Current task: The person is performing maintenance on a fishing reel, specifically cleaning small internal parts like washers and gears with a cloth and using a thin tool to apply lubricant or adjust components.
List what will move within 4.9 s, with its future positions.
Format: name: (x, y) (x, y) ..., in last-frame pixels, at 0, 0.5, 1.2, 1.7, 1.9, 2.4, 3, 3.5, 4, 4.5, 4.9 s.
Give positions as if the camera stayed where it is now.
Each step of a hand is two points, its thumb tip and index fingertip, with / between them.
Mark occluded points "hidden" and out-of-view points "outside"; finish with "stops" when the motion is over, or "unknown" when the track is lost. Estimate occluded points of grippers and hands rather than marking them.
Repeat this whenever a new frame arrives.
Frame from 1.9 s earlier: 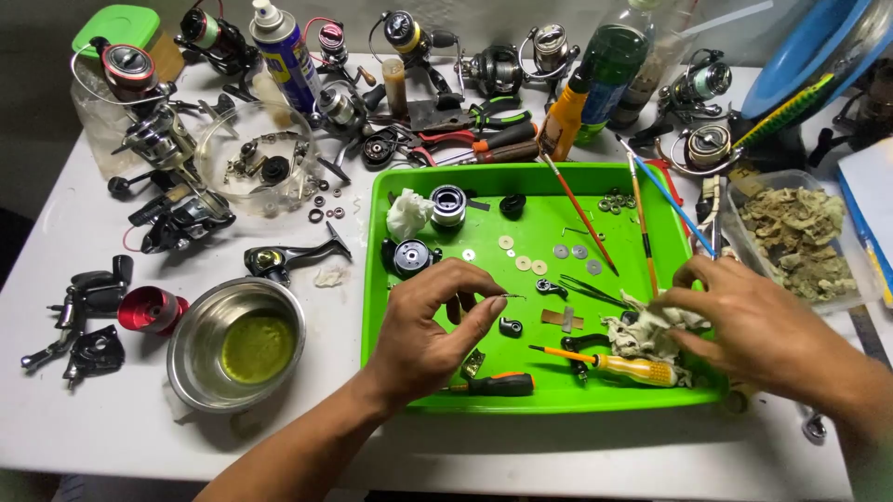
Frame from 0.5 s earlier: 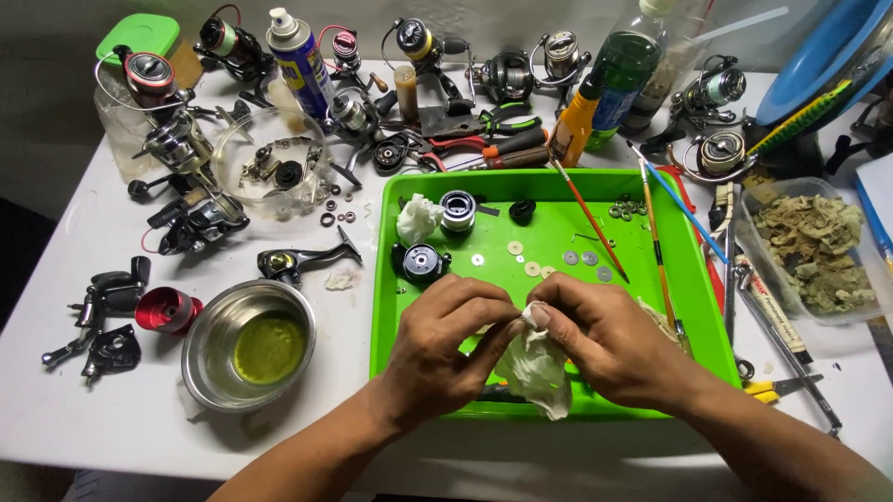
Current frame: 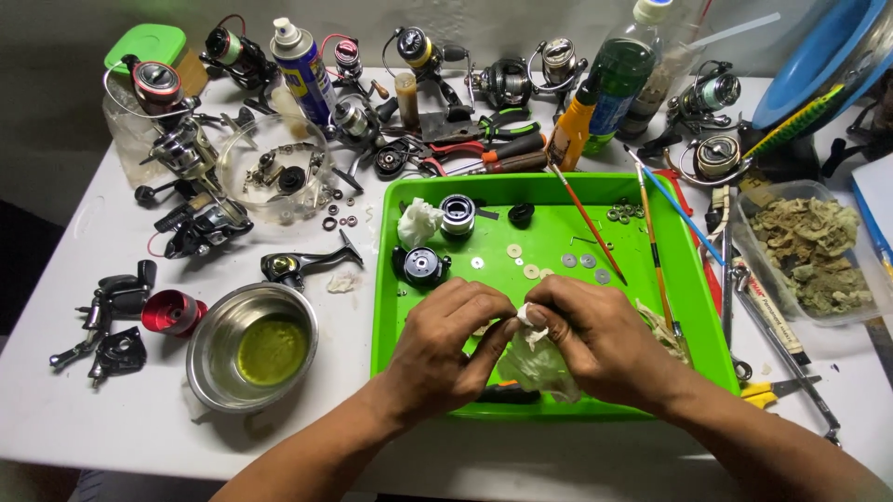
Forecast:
crumpled white tissue: (539, 360) (547, 330) (579, 334) (592, 300) (560, 330) (534, 344) (539, 340) (555, 317) (534, 333) (540, 318) (543, 327)
thin bent metal pin: hidden hidden (513, 304) (519, 311) (524, 324) (530, 322) (519, 320) (511, 318) (521, 330) (524, 338) (517, 324)
left hand: (516, 322)/(513, 320) (513, 322)/(511, 317) (501, 312)/(502, 315) (508, 318)/(509, 321) (516, 330)/(519, 326) (507, 326)/(508, 330) (519, 335)/(520, 339) (506, 326)/(506, 327) (514, 337)/(515, 334) (517, 337)/(513, 349) (507, 329)/(504, 340)
right hand: (528, 314)/(531, 318) (537, 341)/(528, 291) (606, 327)/(591, 328) (607, 300)/(602, 284) (576, 314)/(558, 298) (553, 342)/(535, 313) (539, 338)/(544, 324) (582, 296)/(566, 275) (538, 336)/(537, 320) (551, 364)/(535, 345) (567, 323)/(569, 304)

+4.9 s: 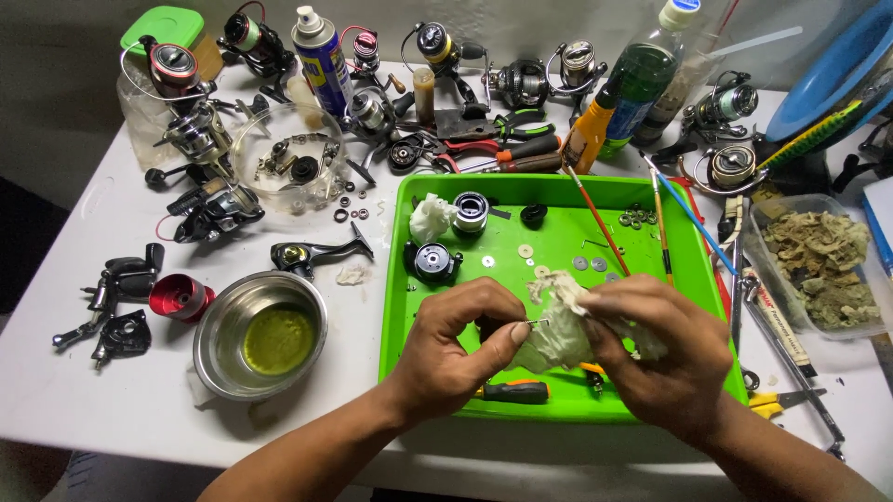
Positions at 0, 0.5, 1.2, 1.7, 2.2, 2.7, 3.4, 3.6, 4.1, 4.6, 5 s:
crumpled white tissue: (560, 326) (554, 338) (544, 319) (545, 321) (547, 338) (549, 341) (654, 363) (653, 353) stops
thin bent metal pin: (534, 322) hidden hidden hidden hidden hidden (549, 335) (551, 342) (555, 352) (558, 326) (551, 327)
left hand: (524, 327)/(520, 337) (539, 341)/(534, 328) (525, 320)/(519, 326) (529, 326)/(522, 329) (530, 327)/(521, 336) (532, 329)/(523, 334) (540, 341)/(538, 335) (548, 356)/(539, 326) (554, 364)/(542, 329) (542, 342)/(539, 329) (536, 331)/(531, 327)
right hand: (583, 323)/(587, 304) (551, 339)/(554, 328) (564, 331)/(562, 310) (562, 336)/(552, 317) (550, 351)/(540, 324) (544, 354)/(539, 324) (608, 363)/(619, 343) (590, 360)/(583, 336) (575, 359)/(569, 345) (580, 328)/(580, 327) (567, 335)/(570, 335)

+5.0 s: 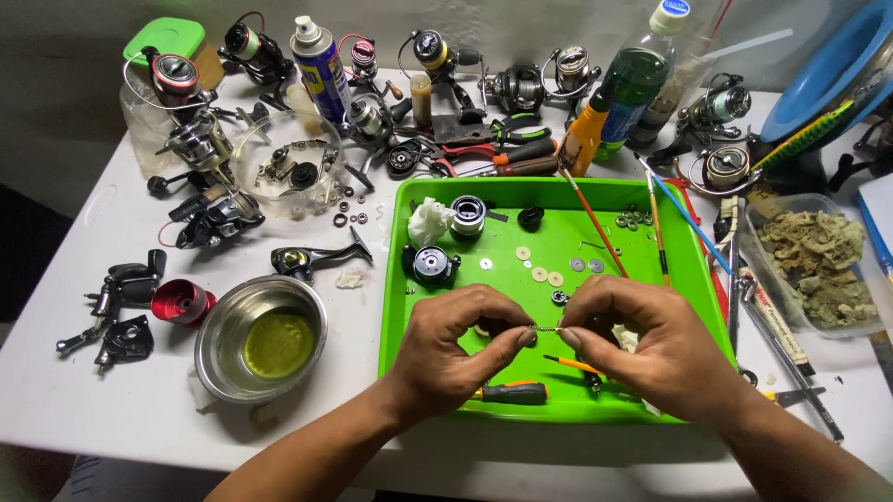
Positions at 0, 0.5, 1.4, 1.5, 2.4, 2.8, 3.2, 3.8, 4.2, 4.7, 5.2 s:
thin bent metal pin: (546, 329) (539, 336) (540, 321) (541, 318) (533, 310) (532, 307) (531, 307) (511, 290) (498, 276) (473, 249) (452, 248)
red-handled paintbrush: (596, 224) (596, 224) (596, 224) (596, 224) (596, 224) (596, 224) (596, 224) (591, 216) (596, 196) (566, 250) (489, 286)
left hand: (530, 333)/(525, 329) (537, 339)/(533, 333) (532, 332)/(525, 330) (531, 327)/(527, 329) (521, 313)/(522, 315) (520, 308)/(518, 312) (520, 310)/(521, 312) (492, 285)/(500, 283) (481, 272)/(487, 271) (458, 253)/(463, 249) (437, 236)/(444, 235)
right hand: (561, 337)/(565, 337) (537, 348)/(538, 350) (555, 315)/(555, 324) (556, 316)/(553, 322) (544, 320)/(544, 331) (541, 322)/(541, 329) (542, 323)/(542, 331) (594, 230)/(602, 212) (603, 220)/(603, 202) (563, 266)/(547, 253) (487, 300)/(483, 296)

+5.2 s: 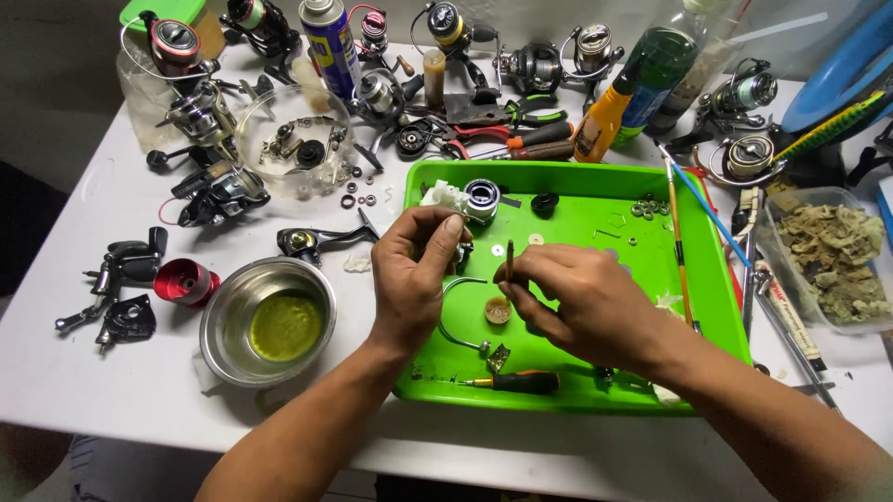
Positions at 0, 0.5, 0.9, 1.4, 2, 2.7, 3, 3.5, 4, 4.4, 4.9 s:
thin bent metal pin: (469, 231) (495, 245) (507, 277) (511, 282) (510, 280) (518, 282) (531, 288) (536, 298) stops
red-handled paintbrush: (509, 272) (531, 269) (554, 281) (555, 284) (579, 302) (663, 270) (707, 262) (693, 266) (702, 266) (698, 280) (703, 281)
left hand: (454, 218)/(460, 218) (488, 241)/(489, 237) (491, 270)/(499, 265) (497, 272)/(504, 269) (495, 268)/(503, 267) (505, 271)/(503, 272) (518, 281)/(518, 278) (521, 291)/(524, 288) (521, 291)/(525, 291) stops
right hand: (504, 287)/(500, 282) (520, 283)/(511, 277) (537, 297)/(523, 285) (534, 295)/(518, 285) (551, 305)/(535, 295) (618, 280)/(608, 276) (661, 272)/(650, 268) (649, 273)/(636, 271) (659, 274)/(645, 272) (650, 288)/(634, 283) (656, 286)/(639, 283)

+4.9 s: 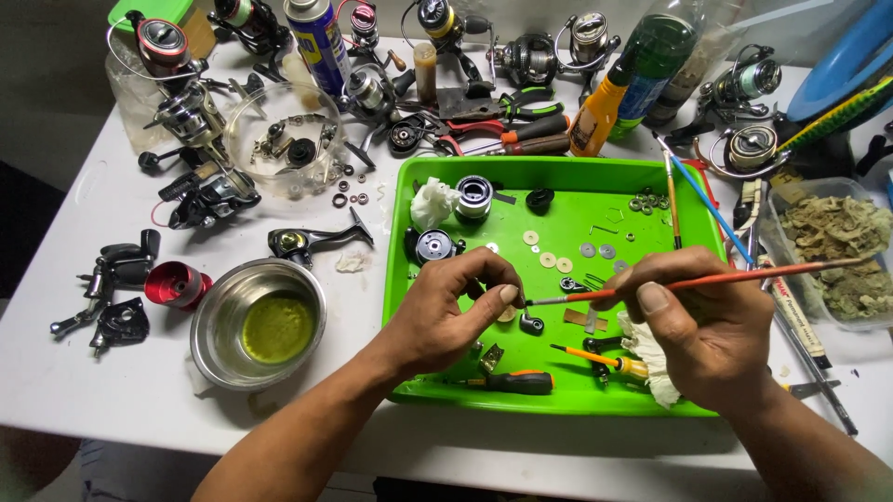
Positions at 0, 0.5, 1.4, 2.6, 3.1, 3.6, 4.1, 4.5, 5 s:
red-handled paintbrush: (692, 283) (693, 284) (692, 287) (693, 306) (700, 304) (669, 388) (670, 341) (686, 311) (685, 319)
right hand: (647, 287)/(631, 284) (647, 293)/(630, 292) (645, 290)/(627, 284) (643, 311)/(621, 308) (659, 307)/(639, 301) (603, 359)/(589, 349) (615, 336)/(597, 324) (642, 316)/(617, 305) (639, 320)/(614, 312)

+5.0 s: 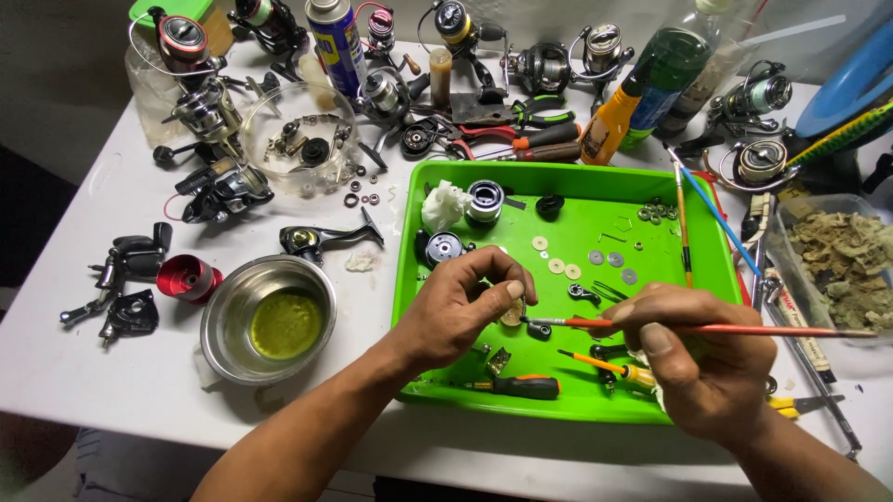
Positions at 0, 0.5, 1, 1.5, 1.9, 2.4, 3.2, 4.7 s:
thin bent metal pin: (522, 307) (512, 283) (514, 282) (519, 290) (521, 299) stops
red-handled paintbrush: (698, 328) (597, 315) (579, 313) (678, 283) (688, 309) (672, 364) (684, 338) (700, 329)
left hand: (523, 286)/(529, 297) (504, 265)/(504, 271) (506, 263)/(507, 268) (511, 272)/(517, 275) (516, 280)/(510, 291) (513, 290)/(507, 298) (513, 290)/(510, 302) (516, 289)/(516, 297)
right hand: (652, 327)/(625, 318) (564, 322)/(553, 314) (552, 313)/(533, 302) (636, 286)/(618, 283) (643, 308)/(618, 298) (612, 347)/(596, 333) (628, 334)/(607, 320) (645, 320)/(623, 315)

